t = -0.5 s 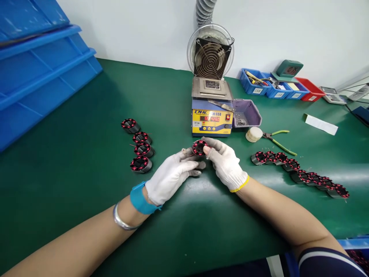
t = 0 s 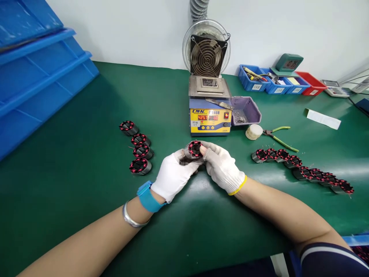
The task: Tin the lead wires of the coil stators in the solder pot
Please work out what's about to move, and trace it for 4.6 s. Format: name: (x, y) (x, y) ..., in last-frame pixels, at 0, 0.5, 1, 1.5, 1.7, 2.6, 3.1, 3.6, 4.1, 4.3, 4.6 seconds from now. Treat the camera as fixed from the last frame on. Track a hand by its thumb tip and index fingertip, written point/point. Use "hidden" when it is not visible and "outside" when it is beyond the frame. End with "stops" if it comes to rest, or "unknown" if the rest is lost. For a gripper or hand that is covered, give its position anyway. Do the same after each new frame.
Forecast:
black coil stator with red windings: (194, 149) (193, 149) (194, 149) (198, 145) (197, 145) (198, 146) (201, 146) (206, 138) (217, 58) (214, 65) (212, 68)
left hand: (205, 161)/(199, 154) (204, 159)/(199, 153) (202, 160)/(201, 157) (206, 165)/(200, 163) (204, 163)/(195, 153) (161, 144)/(162, 149) (165, 152)/(174, 162) (181, 161)/(182, 165) (195, 159)/(196, 164) (197, 159)/(196, 165) (198, 159)/(198, 164)
right hand: (201, 145)/(194, 142) (201, 145)/(195, 142) (202, 145)/(194, 141) (204, 143)/(197, 138) (204, 143)/(198, 138) (197, 151)/(202, 134) (198, 154)/(204, 135) (203, 142)/(210, 125) (216, 65)/(218, 53) (216, 74)/(212, 61) (216, 75)/(212, 64)

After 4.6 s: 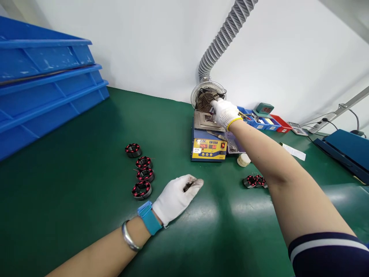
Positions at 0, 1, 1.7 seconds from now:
black coil stator with red windings: (213, 110) (180, 161) (211, 111)
left hand: (200, 183)/(198, 188) (183, 168)/(181, 156) (192, 170)/(187, 159)
right hand: (216, 115)/(213, 107) (178, 161)/(182, 164) (210, 113)/(212, 108)

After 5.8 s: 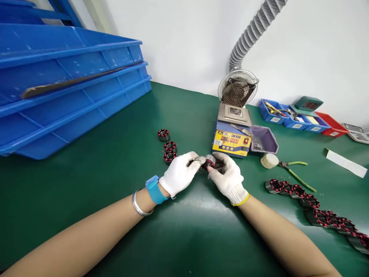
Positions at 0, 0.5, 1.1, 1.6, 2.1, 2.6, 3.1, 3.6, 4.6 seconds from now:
black coil stator with red windings: (209, 162) (210, 162) (216, 159) (244, 108) (239, 91) (235, 92) (221, 113) (202, 153) (237, 105)
left hand: (203, 159)/(200, 166) (202, 165)/(199, 169) (192, 166)/(196, 171) (211, 175)/(210, 175) (211, 174)/(212, 176) (212, 175)/(212, 177) (209, 165)/(208, 155) (200, 160)/(200, 147) (211, 169)/(209, 152)
right hand: (209, 168)/(213, 155) (209, 168)/(213, 156) (215, 163)/(220, 152) (241, 115)/(245, 105) (239, 107)/(240, 96) (238, 106)/(239, 96) (223, 115)/(227, 110) unknown

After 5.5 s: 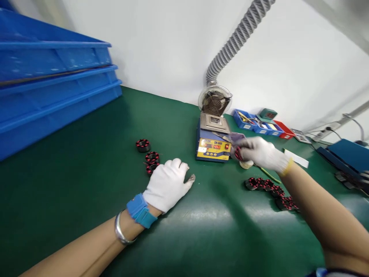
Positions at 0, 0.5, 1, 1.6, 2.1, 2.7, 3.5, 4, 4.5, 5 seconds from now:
black coil stator with red windings: (239, 153) hidden hidden (268, 210) stops
black coil stator with red windings: (152, 168) (170, 173) (188, 178) (195, 178) (197, 176) (203, 174) (204, 173) (218, 152) (217, 104) (214, 104)

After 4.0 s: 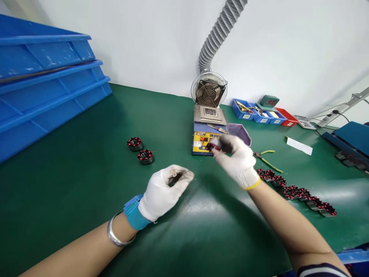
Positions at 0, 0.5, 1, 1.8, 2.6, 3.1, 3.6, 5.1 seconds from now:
black coil stator with red windings: (214, 145) (211, 93) (208, 93) (168, 151) (195, 156) (214, 92) hidden (216, 103)
left hand: (191, 176)/(190, 175) (198, 179)/(197, 176) (198, 178)/(197, 175) (178, 160)/(182, 155) (169, 153)/(174, 148) (184, 159)/(185, 155) (187, 160)/(188, 156) (189, 162)/(190, 158)
right hand: (214, 147)/(217, 136) (213, 105)/(212, 96) (212, 103)/(210, 95) (167, 148)/(170, 155) (197, 155)/(198, 149) (219, 104)/(215, 96) unknown

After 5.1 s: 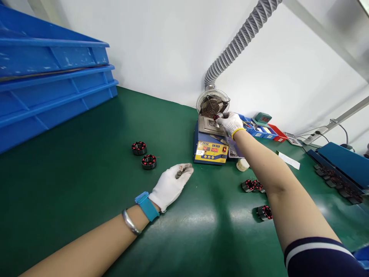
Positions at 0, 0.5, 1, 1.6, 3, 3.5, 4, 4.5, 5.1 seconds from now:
black coil stator with red windings: (220, 118) (251, 147) (284, 211) (279, 212) (279, 212) (279, 212) (279, 212) (279, 212) hidden
black coil stator with red windings: (149, 162) (149, 162) (164, 170) (179, 178) (200, 172) (198, 172) (200, 171) (198, 175) (222, 112)
right hand: (217, 120)/(219, 119) (252, 147)/(245, 142) (280, 210)/(281, 209) (191, 184)/(191, 173) (203, 175)/(205, 164) (201, 177)/(203, 165) (202, 175)/(206, 165) (201, 179)/(204, 166) (218, 118)/(221, 112)

